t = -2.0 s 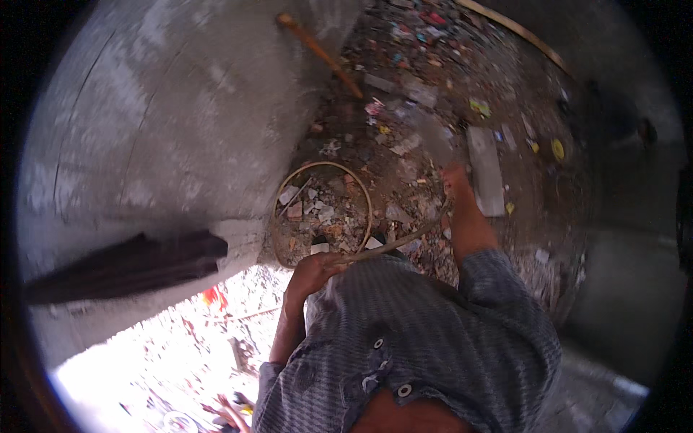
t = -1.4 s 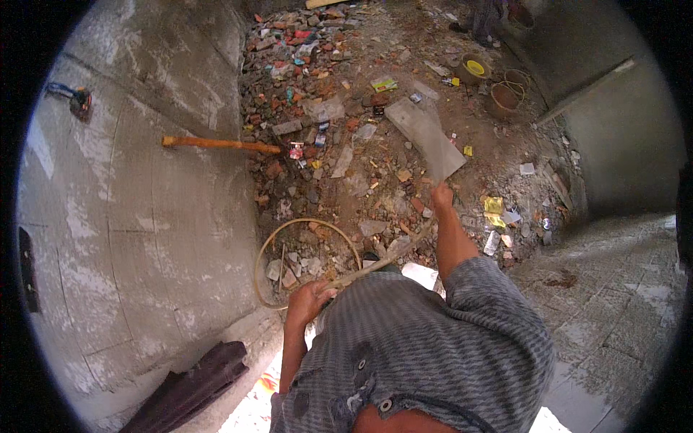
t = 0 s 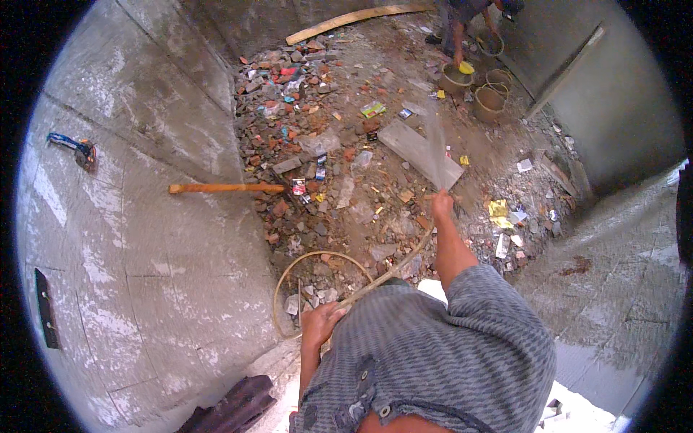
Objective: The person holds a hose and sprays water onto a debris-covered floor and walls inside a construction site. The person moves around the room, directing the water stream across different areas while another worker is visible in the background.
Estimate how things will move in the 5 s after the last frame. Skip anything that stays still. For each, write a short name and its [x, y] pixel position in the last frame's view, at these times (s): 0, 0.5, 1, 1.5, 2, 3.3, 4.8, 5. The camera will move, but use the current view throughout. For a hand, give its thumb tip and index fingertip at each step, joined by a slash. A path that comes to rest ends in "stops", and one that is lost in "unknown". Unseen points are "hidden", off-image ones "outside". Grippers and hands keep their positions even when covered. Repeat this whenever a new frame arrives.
tan water hose: [390, 273] [385, 269] [408, 283] [418, 284] [415, 275] [423, 270] [412, 293] [422, 290]
left hand: [343, 312]/[335, 306] [341, 311]/[333, 303] [351, 312]/[344, 304] [362, 305]/[352, 297] [357, 300]/[350, 291] [357, 289]/[350, 280] [361, 312]/[353, 302] [374, 322]/[366, 316]
right hand: [439, 188]/[436, 197] [433, 181]/[430, 189] [472, 225]/[461, 233] [493, 239]/[481, 241] [494, 241]/[483, 240] [499, 261]/[489, 256] [480, 249]/[479, 250] [471, 243]/[474, 240]

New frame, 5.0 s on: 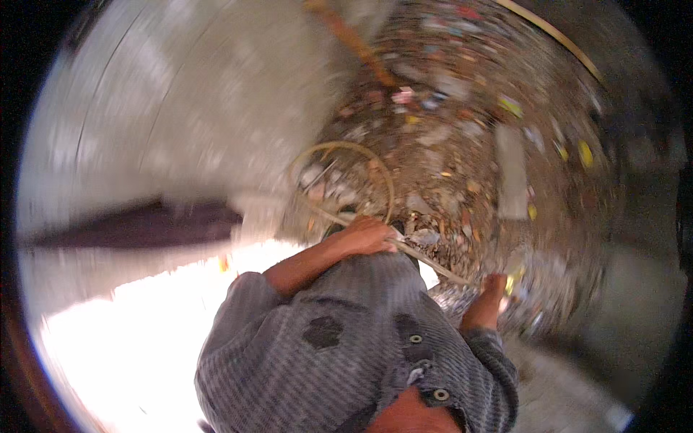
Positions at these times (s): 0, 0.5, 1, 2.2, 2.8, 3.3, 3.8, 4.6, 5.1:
tan water hose: [433, 264] [414, 243] [290, 282] [173, 250] [124, 255] [111, 252] [114, 253] [103, 268] [100, 270]
left hand: [393, 252]/[389, 241] [350, 277]/[345, 269] [245, 331]/[244, 324] [146, 290]/[151, 285] [135, 279]/[138, 275] [120, 278]/[123, 275] [120, 275]/[122, 274] [110, 284]/[113, 285] [105, 289]/[107, 289]
right hand: [488, 270]/[490, 271] [456, 202]/[458, 202] [339, 226]/[342, 227] [190, 198]/[193, 204] [104, 236]/[110, 233] [98, 236]/[102, 233] [106, 243]/[110, 242] [95, 266]/[99, 264] [93, 262]/[97, 261]

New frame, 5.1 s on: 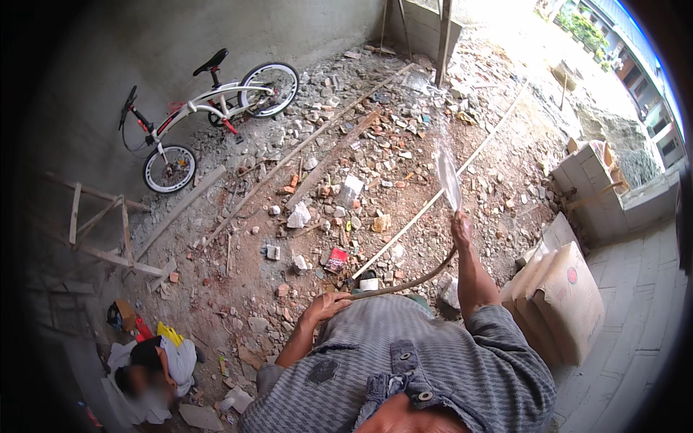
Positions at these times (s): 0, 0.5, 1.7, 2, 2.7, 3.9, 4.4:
tan water hose: [417, 281] [434, 237] [451, 190] [458, 205] [463, 213] [476, 189] [478, 203]
left hand: [350, 303]/[350, 297] [373, 261]/[373, 258] [410, 221]/[404, 221] [412, 225]/[407, 225] [416, 223]/[412, 222] [431, 210]/[425, 210] [429, 218]/[425, 218]
right hand: [459, 209]/[452, 222] [475, 170]/[468, 183] [475, 129]/[468, 142] [489, 155]/[483, 166] [498, 168]/[491, 178] [513, 145]/[505, 154] [518, 166]/[509, 173]

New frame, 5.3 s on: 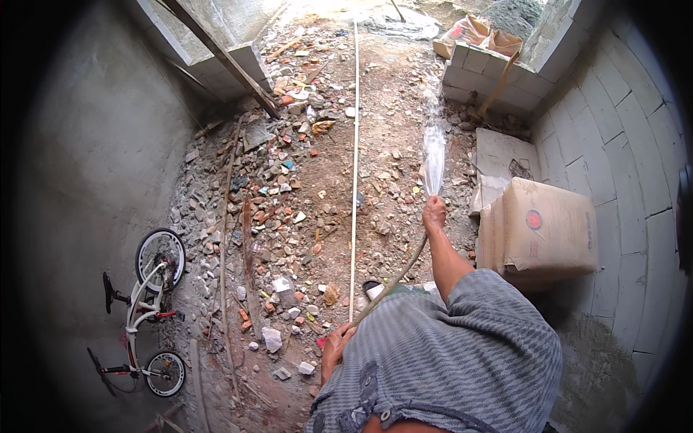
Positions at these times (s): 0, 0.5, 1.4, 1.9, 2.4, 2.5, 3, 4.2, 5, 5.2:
tan water hose: [397, 277] [401, 293] [397, 299] [400, 304] [386, 312] [384, 317] [378, 354] [382, 380] [400, 403] [395, 406]
left hand: [354, 329]/[354, 325] [351, 336]/[352, 332] [348, 340]/[349, 336] [349, 346]/[350, 339] [341, 360]/[341, 353] [341, 365]/[341, 358] [337, 400]/[332, 391] [369, 431]/[362, 429] outside outside
right hand: [435, 195]/[431, 201] [434, 211]/[432, 220] [437, 220]/[437, 228] [423, 222]/[425, 232] [410, 224]/[410, 233] [408, 227]/[409, 235] [379, 267]/[382, 279] [323, 310]/[336, 316] [415, 332]/[412, 340] [426, 330]/[421, 334]

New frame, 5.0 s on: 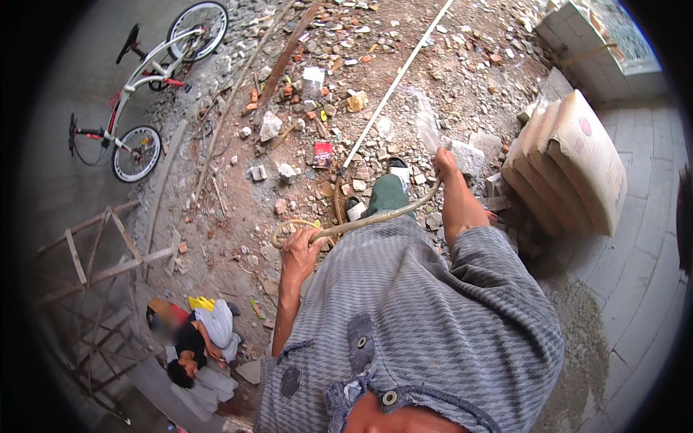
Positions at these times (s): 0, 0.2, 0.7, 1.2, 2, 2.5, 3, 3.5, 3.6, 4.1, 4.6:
tan water hose: [392, 213] [382, 218] [373, 216] [378, 200] [376, 206] [373, 203] [370, 200] [377, 206] [376, 211] [377, 245] [388, 289]
left hand: [323, 242]/[317, 233] [318, 244]/[313, 235] [311, 231]/[304, 223] [318, 223]/[311, 215] [313, 231]/[308, 222] [311, 235]/[304, 226] [310, 236]/[304, 227] [314, 244]/[306, 234] [313, 249]/[305, 240] [313, 272]/[306, 264] [335, 321]/[327, 312]
right hand: [440, 148]/[431, 158] [449, 158]/[440, 165] [445, 183]/[435, 188] [455, 168]/[443, 166] [445, 151]/[433, 158] [441, 136]/[428, 143] [437, 121]/[426, 129] [437, 120]/[424, 131] [433, 125]/[423, 138] [432, 176]/[424, 184] [432, 216]/[425, 227]

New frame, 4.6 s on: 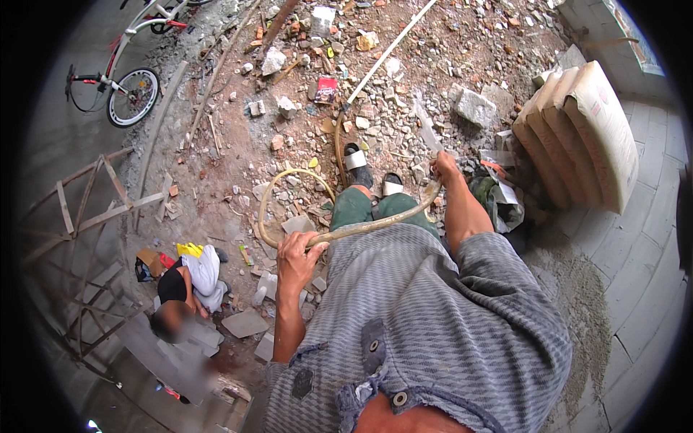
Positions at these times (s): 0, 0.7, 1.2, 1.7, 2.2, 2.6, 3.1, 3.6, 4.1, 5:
tan water hose: [388, 221] [329, 213] [300, 199] [298, 158] [298, 133] [285, 100] [278, 90] [261, 81] [271, 84] [276, 83]
left hand: [324, 247]/[315, 236] [268, 247]/[263, 238] [246, 241]/[241, 232] [246, 216]/[241, 209] [252, 202]/[245, 195] [228, 159]/[225, 156] [213, 140]/[213, 137] [205, 130]/[208, 126] [213, 123]/[215, 119] [219, 118]/[221, 116]
right hand: [440, 152]/[432, 163] [377, 123]/[373, 137] [323, 101]/[327, 117] [308, 64]/[315, 74] [295, 42]/[300, 58] [310, 9]/[315, 26] [315, 8]/[319, 19] outside/[316, 7] [345, 0]/[341, 12] [357, 1]/[351, 14]

